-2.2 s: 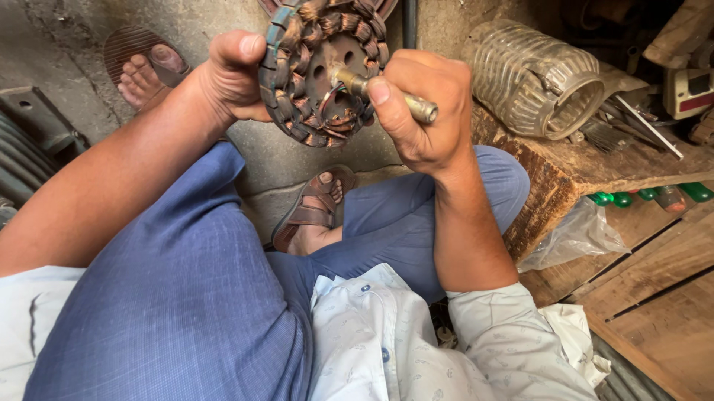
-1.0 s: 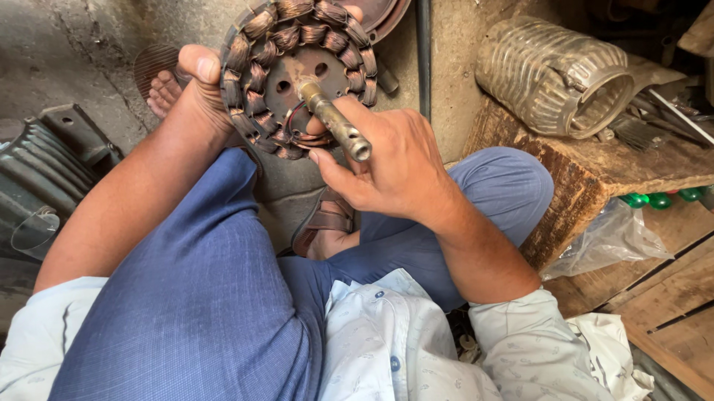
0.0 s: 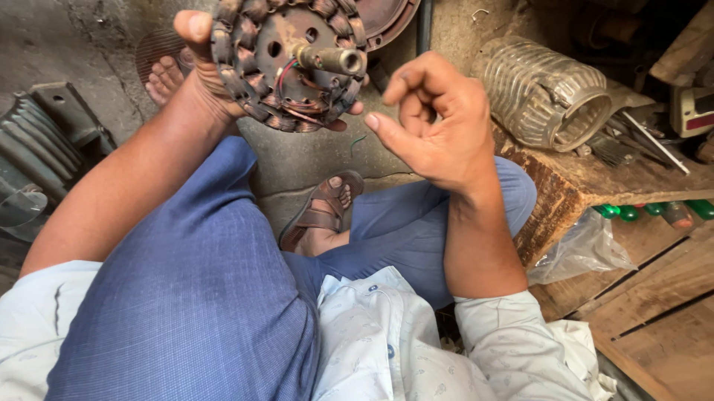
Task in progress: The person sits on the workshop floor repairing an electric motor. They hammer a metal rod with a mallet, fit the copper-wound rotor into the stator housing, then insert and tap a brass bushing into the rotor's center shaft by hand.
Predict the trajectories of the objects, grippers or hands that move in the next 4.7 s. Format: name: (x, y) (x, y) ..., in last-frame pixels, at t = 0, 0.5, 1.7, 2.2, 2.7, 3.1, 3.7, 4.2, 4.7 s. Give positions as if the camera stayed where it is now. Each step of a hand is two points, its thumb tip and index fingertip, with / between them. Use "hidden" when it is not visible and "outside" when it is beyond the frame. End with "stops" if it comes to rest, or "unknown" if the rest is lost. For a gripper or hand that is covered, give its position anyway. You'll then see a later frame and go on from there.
copper-wound rotor with shaft: (290, 56) (300, 60) (279, 57) (297, 63) (285, 59) (280, 54) (282, 47) (297, 30) (291, 19)
left hand: (214, 30)/(311, 26) (201, 24)/(293, 27) (301, 19)/(336, 57) (237, 11)/(293, 44) (216, 9)/(287, 46) (181, 15)/(257, 44) (174, 15)/(271, 47) outside/(301, 17) outside/(297, 15)
right hand: (374, 118)/(395, 100) (348, 104)/(352, 90) (397, 71)/(405, 45) (323, 116)/(323, 102) (374, 80)/(373, 75) (360, 116)/(344, 90) (355, 129)/(340, 113) (328, 90)/(337, 59) (373, 79)/(394, 49)

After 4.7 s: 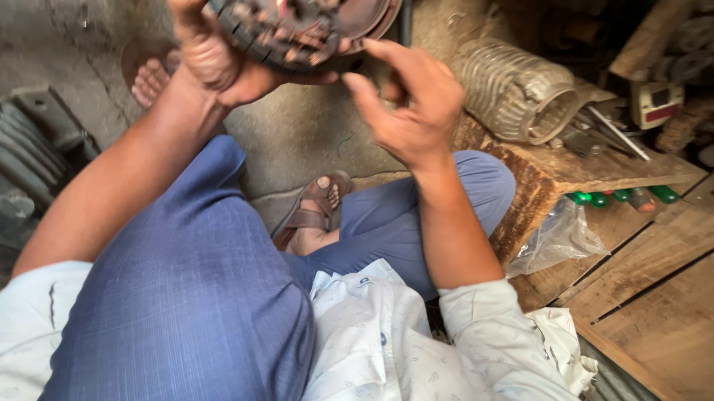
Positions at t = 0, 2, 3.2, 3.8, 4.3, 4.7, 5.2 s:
copper-wound rotor with shaft: (279, 22) outside outside outside outside outside outside
round maroon motor housing: (363, 13) (363, 13) outside outside stops
short brass bushing: (366, 81) (366, 81) (366, 81) (366, 81) (366, 81) (366, 81) (451, 102)
dark metal pipe piece: hidden hidden (318, 27) (400, 61) (541, 123) hidden hidden
left hand: outside/(284, 18) outside outside outside (170, 9)/outside (161, 5)/outside (181, 14)/outside
right hand: (359, 79)/(379, 50) outside outside (389, 75)/(409, 52) (532, 126)/(559, 120) (468, 115)/(505, 99) (380, 77)/(392, 56)

